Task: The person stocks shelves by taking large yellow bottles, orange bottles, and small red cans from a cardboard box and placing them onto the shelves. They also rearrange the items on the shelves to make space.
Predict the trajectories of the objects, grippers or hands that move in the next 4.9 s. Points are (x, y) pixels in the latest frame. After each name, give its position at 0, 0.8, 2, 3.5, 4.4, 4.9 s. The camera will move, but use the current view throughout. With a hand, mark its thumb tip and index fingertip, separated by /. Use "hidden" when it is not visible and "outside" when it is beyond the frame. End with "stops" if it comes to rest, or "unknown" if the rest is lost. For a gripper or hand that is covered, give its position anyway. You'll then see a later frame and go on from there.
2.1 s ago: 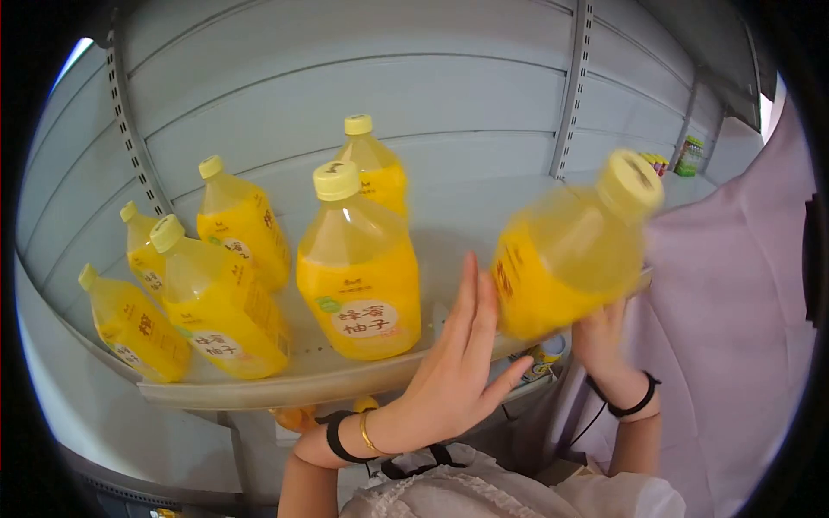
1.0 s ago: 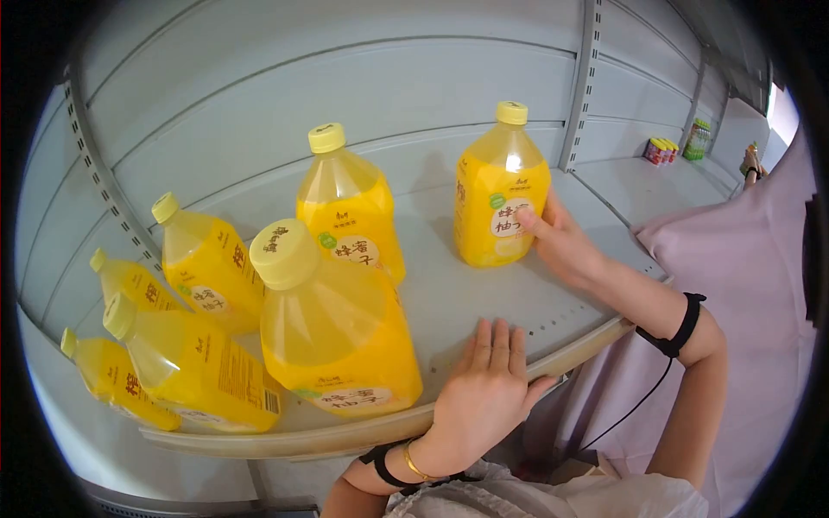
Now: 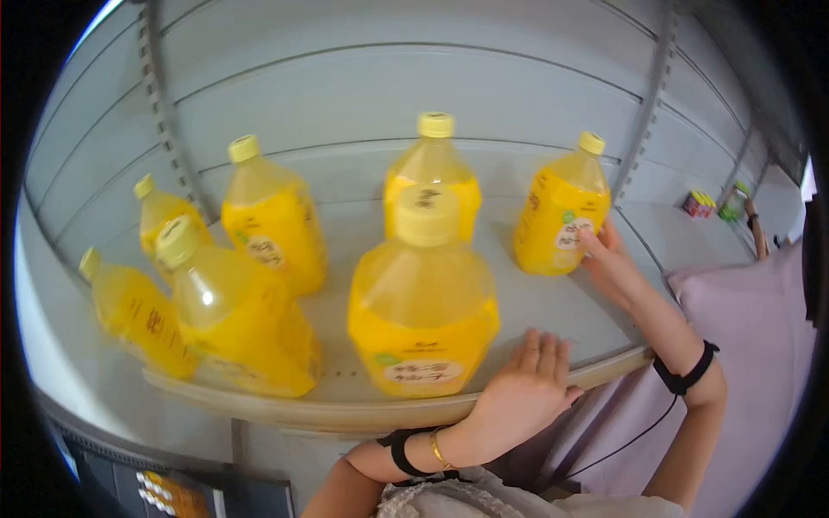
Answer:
large yellow drink bottle: (563, 211) (537, 224) stops
large yellow drink bottle: (424, 304) (424, 304) (424, 304) (419, 304) (394, 319) (394, 319)
large yellow drink bottle: (433, 168) (433, 168) (433, 168) (433, 168) (424, 185) (390, 202)
large yellow drink bottle: (273, 223) (273, 223) (258, 222) (250, 205) stops
left hand: (573, 385)/(553, 344) (305, 385)/(168, 324) (287, 384)/(171, 331) (293, 372)/(175, 327) (291, 375)/(170, 330) (294, 377)/(180, 332)
right hand: (583, 231)/(585, 201) (536, 59)/(506, 12) (247, 234)/(262, 180) (420, 381)/(436, 305) (464, 237)/(499, 192) (422, 241)/(419, 199)

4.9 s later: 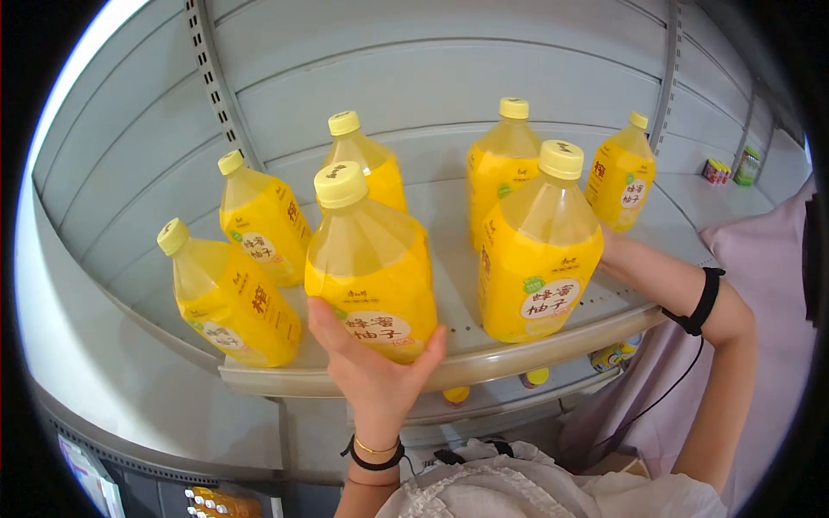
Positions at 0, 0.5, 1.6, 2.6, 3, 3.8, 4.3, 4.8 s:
large yellow drink bottle: (620, 179) (620, 179) hidden (604, 189) stops
left hand: (434, 333)/(311, 298) (436, 331)/(310, 296) (427, 326)/(319, 293) (439, 459)/(382, 436) (455, 453)/(457, 439) outside/(541, 511) outside outside/(610, 509)
right hand: (541, 195)/(521, 166) (552, 211)/(555, 162) unknown

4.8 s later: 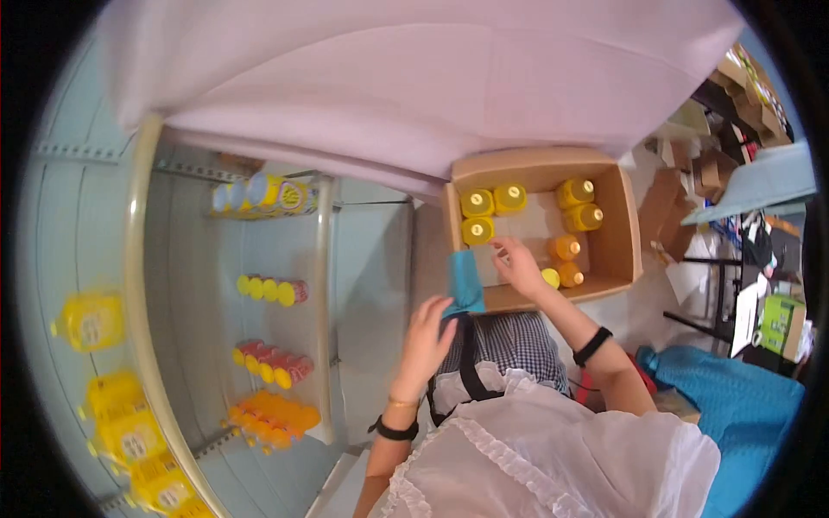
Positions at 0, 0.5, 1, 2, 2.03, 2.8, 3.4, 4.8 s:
large yellow drink bottle: (477, 231) (477, 231) (475, 230) (468, 261) (465, 267) (370, 342) (254, 459) (91, 350)
left hand: (451, 324)/(447, 302) (481, 283)/(470, 254) (459, 289)/(447, 266) (416, 263)/(438, 257) (412, 264)/(436, 258) (334, 358)/(355, 335) (281, 474)/(244, 431) (125, 363)/(112, 377)
right hand: (494, 262)/(493, 243) (487, 251)/(485, 216) (482, 241)/(481, 215) (483, 290)/(489, 236) (480, 296)/(484, 241) (395, 356)/(365, 304) (280, 490)/(232, 427) (84, 365)/(68, 307)

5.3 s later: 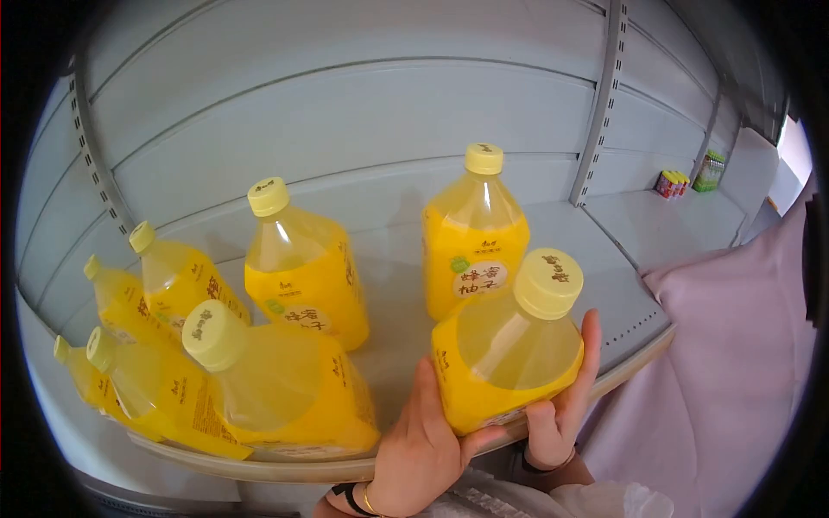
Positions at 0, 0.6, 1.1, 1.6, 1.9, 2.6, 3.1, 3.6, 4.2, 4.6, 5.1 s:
large yellow drink bottle: (561, 514) (561, 514) (561, 514) (561, 514) (561, 514) (561, 514) (564, 511) (563, 513) outside outside outside
left hand: (501, 433)/(419, 358) (477, 455)/(432, 418) outside outside outside outside/(550, 516) outside/(565, 509) (566, 514)/(559, 507) (585, 517)/outside (558, 512)/outside (486, 495)/(491, 496)
right hand: (526, 404)/(585, 309) (623, 405)/(660, 358) outside/(496, 508) outside outside outside/(575, 516) outside/(572, 507) outside/(572, 513) outside outside outside

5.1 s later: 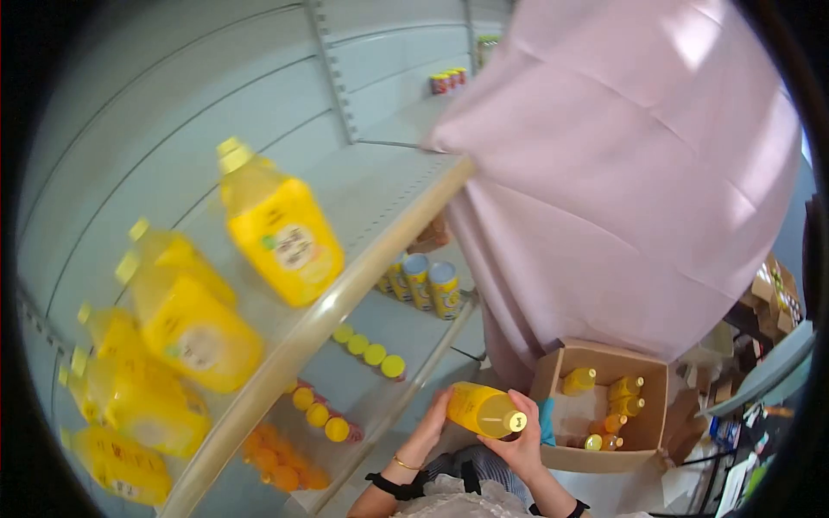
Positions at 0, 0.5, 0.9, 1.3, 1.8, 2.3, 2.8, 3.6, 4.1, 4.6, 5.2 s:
large yellow drink bottle: (484, 411) (455, 414) (471, 279) (417, 149) (351, 154) (334, 148) (323, 148) stops
left hand: (448, 389)/(458, 390) (376, 433)/(379, 388) (408, 359)/(349, 265) (403, 231)/(349, 189) (425, 251)/(406, 212) (424, 254)/(407, 214) (427, 257)/(413, 217) (433, 335)/(437, 314) (452, 462)/(466, 449) (546, 442)/(561, 428) (585, 410)/(581, 393)
right hand: (482, 438)/(511, 395) (456, 472)/(512, 362) (564, 292)/(547, 211) (470, 128)/(454, 94) (358, 140)/(351, 106) (342, 133)/(332, 104) (330, 131)/(320, 105) (383, 227)/(353, 174) (413, 376)/(385, 379) (538, 390)/(517, 394) (579, 390)/(575, 389)

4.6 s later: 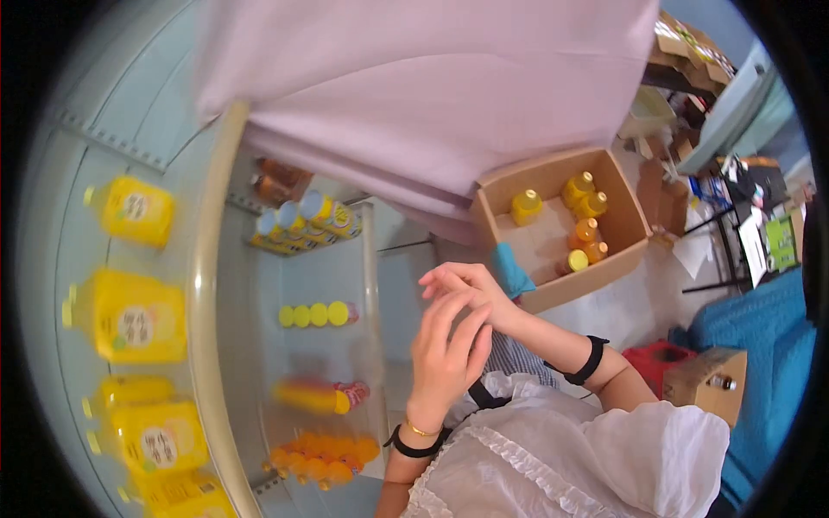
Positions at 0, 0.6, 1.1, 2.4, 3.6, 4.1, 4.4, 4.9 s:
large yellow drink bottle: (526, 206) (526, 206) (524, 205) (530, 215) (383, 383) (265, 297) (211, 204) (176, 157)
left hand: (479, 328)/(483, 306) (537, 242)/(524, 225) (531, 229)/(521, 226) (505, 203)/(516, 211) (276, 439)/(280, 380) (243, 432)/(135, 400) (203, 286)/(106, 302) (186, 208)/(123, 238)
right hand: (439, 269)/(425, 285) (524, 221)/(520, 221) (536, 210)/(528, 188) (531, 217)/(542, 185) (451, 343)/(320, 348) (307, 162)/(220, 180) (245, 75)/(176, 107) (153, 141)/(147, 144)

